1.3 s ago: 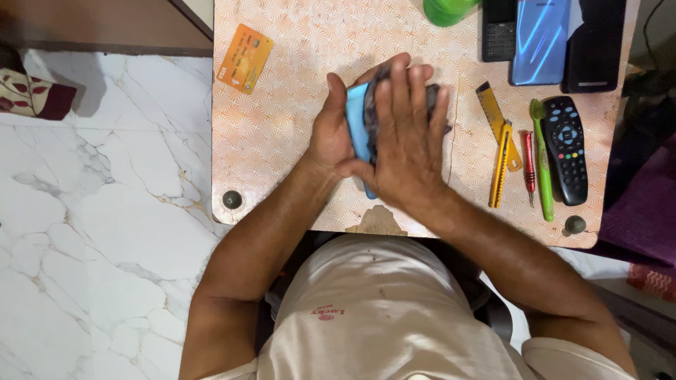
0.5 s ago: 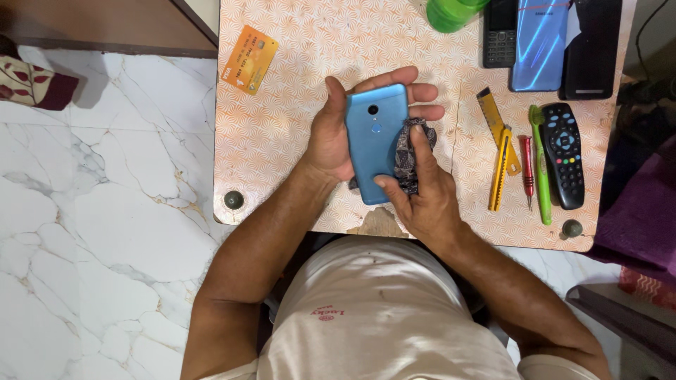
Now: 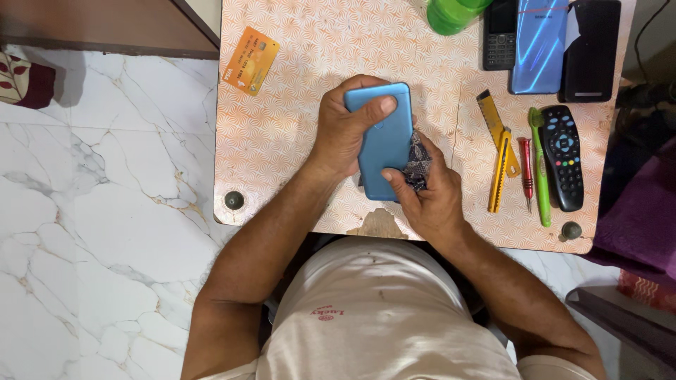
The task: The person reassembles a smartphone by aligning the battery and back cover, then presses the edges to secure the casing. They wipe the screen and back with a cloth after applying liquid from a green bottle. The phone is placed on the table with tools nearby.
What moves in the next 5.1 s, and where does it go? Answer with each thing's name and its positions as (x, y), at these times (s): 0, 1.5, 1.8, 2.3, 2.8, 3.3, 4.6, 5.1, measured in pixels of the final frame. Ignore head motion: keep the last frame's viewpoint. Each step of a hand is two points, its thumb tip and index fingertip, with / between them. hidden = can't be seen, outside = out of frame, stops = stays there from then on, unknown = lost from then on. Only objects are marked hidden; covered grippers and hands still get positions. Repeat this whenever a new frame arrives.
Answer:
smartphone with blue back and cracked white front: (383, 141) (401, 138) (396, 127) (333, 102) (311, 85) (368, 110) (348, 103) (368, 160)
dark patterned cloth: (417, 166) (436, 162) (439, 150) (384, 128) (364, 28) (388, 46) (388, 46) (355, 33)
left hand: (388, 101)/(396, 94) (394, 120)/(387, 82) (395, 115)/(353, 57) (310, 71)/(324, 40) (271, 60)/(310, 47) (357, 91)/(345, 54) (351, 97)/(339, 55) (369, 155)/(370, 128)
right hand: (387, 173)/(414, 132) (405, 168)/(422, 137) (411, 155)/(422, 128) (377, 133)/(377, 108) (388, 64)/(394, 41) (407, 155)/(407, 132) (383, 198)/(390, 169) (367, 71)/(382, 7)

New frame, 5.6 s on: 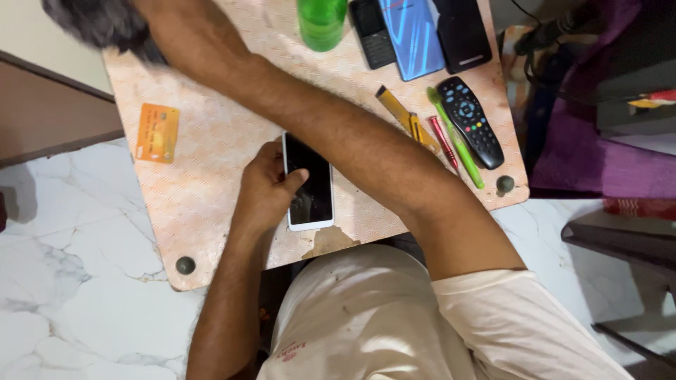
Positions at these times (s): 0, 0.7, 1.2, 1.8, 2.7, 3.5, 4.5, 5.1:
smartphone with blue back and cracked white front: (308, 179) (315, 154) (327, 141) (331, 136) (333, 136) (332, 138) (329, 136) (324, 140)
dark patterned cloth: (97, 23) (162, 78) stops
yellow utility knife: (416, 129) (416, 129) (416, 129) (416, 129) (438, 164) (420, 163) (419, 147) (382, 139)
left hand: (304, 175)/(297, 147) (291, 154)/(290, 130) (307, 129)/(300, 118) (311, 132)/(293, 112) (313, 132)/(297, 124) (311, 136)/(297, 128) (342, 192)/(313, 97) (336, 201)/(313, 97)
right hand: (150, 20)/(153, 17) (373, 197)/(372, 186) (368, 211)/(371, 204) (369, 209)/(369, 201) (441, 171)/(444, 160) (435, 182)/(426, 168) (415, 162)/(422, 146) (369, 154)/(380, 128)

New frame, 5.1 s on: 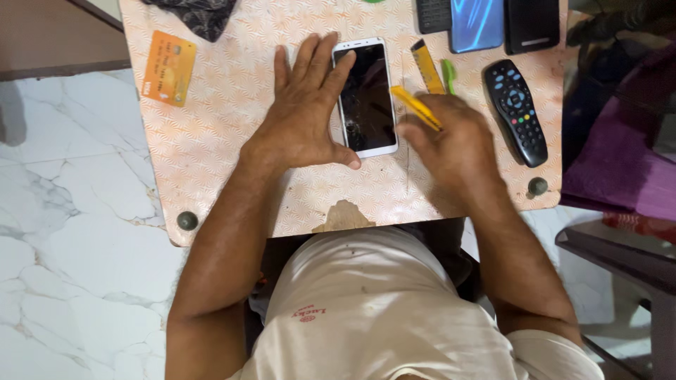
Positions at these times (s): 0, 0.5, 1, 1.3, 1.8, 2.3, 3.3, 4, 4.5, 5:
smartphone with blue back and cracked white front: (365, 98) (367, 98) (362, 84) (284, 27) (280, 4) (288, 10) stops
yellow utility knife: (419, 110) (388, 98) (406, 83) (386, 81) (479, 136) (448, 122) (450, 137) stops
black remote control: (515, 112) (515, 112) (515, 112) (515, 112) (515, 112) (515, 112) (533, 115) outside hidden hidden
left hand: (356, 172)/(347, 54) (354, 167)/(345, 54) (355, 93)/(355, 73) (276, 37)/(268, 14) (263, 11)/outside (428, 177)/(426, 127) (413, 157)/(417, 97) (416, 149)/(413, 94) (415, 148)/(413, 96) (406, 148)/(411, 95)
right hand: (399, 126)/(416, 98) (376, 117)/(389, 110) (380, 100)/(379, 99) (387, 108)/(382, 96) (472, 152)/(481, 135) (436, 144)/(453, 118) (514, 143)/(545, 127) outside unknown

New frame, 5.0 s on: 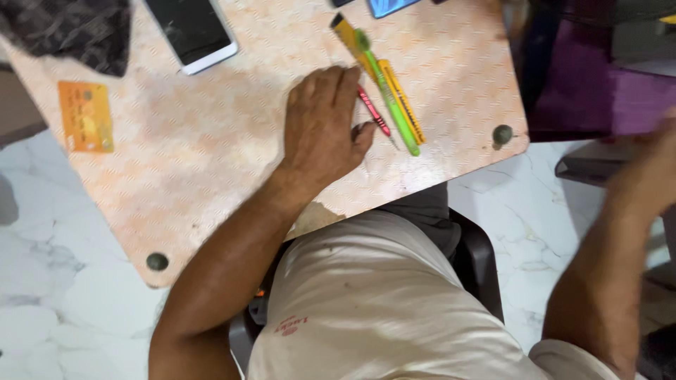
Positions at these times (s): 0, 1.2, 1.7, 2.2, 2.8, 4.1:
green toothbrush: (388, 93) (388, 78) (394, 95) stops
left hand: (368, 125)/(353, 68) (347, 94)/(343, 32) (346, 80)/(346, 36) (345, 76)/(340, 41) (351, 77)/(344, 40) (299, 185)/(286, 163)

